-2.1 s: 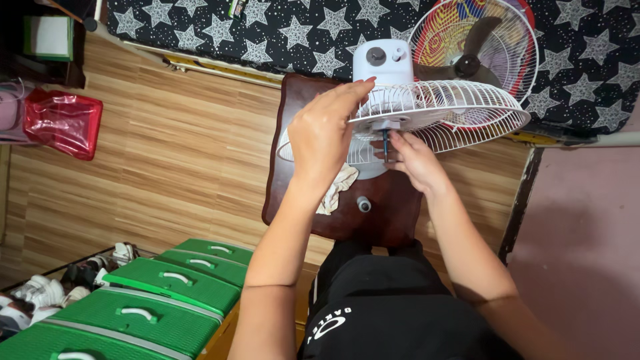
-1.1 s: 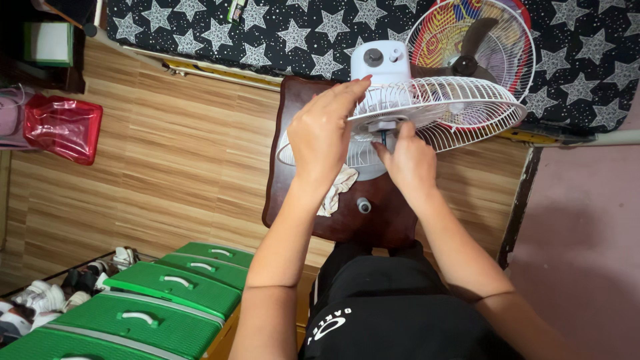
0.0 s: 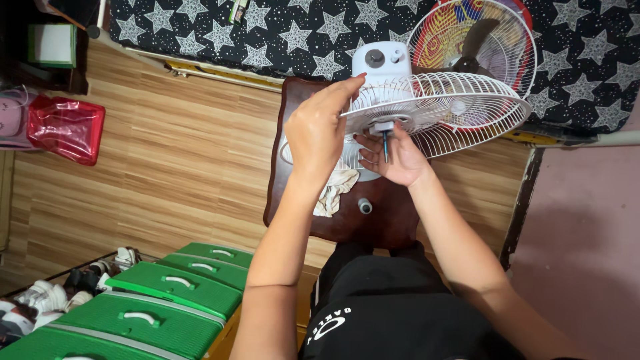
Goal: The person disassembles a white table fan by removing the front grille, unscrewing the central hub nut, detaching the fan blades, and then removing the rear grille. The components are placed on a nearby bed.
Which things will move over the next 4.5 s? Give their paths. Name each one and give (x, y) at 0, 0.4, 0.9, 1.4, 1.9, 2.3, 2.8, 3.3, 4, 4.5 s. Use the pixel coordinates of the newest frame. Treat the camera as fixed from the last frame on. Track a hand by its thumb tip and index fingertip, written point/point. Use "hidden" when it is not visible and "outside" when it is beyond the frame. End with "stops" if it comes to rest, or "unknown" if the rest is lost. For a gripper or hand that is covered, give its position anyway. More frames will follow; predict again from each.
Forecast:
right hand: (397, 121)/(366, 132) (386, 138)/(381, 139) (402, 121)/(374, 129) (410, 123)/(366, 130) (395, 122)/(370, 130) (411, 121)/(382, 132) (371, 164)/(388, 127) (382, 152)/(387, 136) (401, 125)/(361, 132) (376, 140)/(382, 135)

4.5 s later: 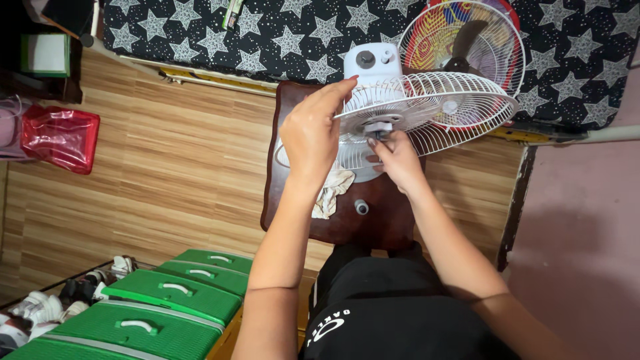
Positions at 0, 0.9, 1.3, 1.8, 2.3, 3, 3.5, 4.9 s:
white plastic lock nut: (378, 127) (379, 126) (378, 126) (378, 127) (377, 128) (377, 126) (377, 128) (375, 140)
right hand: (372, 140)/(378, 136) (352, 174)/(360, 145) (375, 151)/(380, 146) (399, 126)/(364, 137) (395, 126)/(370, 130) (374, 156)/(394, 127) (402, 135)/(394, 133) (388, 135)/(377, 132)

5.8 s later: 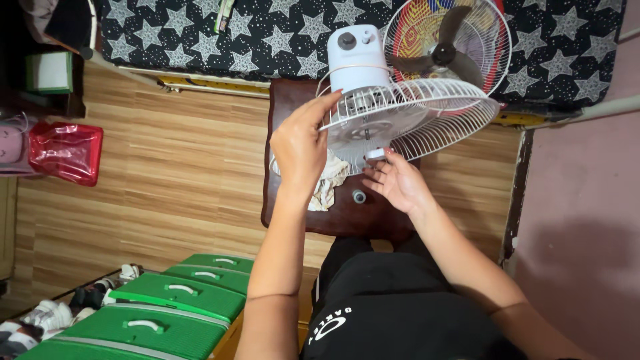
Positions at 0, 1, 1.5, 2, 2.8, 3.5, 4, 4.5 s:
white wire rear fan grille: (402, 120) (494, 185) (491, 160) (495, 104) (465, 69) (459, 75) (465, 72) (465, 69)
white plastic lock nut: (375, 154) (470, 186) (500, 175) (534, 138) (524, 72) (474, 89) (465, 92) (465, 88)
left hand: (325, 116)/(334, 91) (417, 189)/(420, 169) (414, 170)/(407, 161) (427, 138)/(417, 134) (430, 113)/(421, 115) (424, 121)/(417, 123) stops
right hand: (389, 151)/(374, 154) (486, 183)/(468, 186) (516, 175)/(498, 177) (553, 138)/(541, 136) (527, 73)/(527, 66) (471, 99)/(475, 80) (463, 101)/(466, 83) (472, 101)/(475, 81)

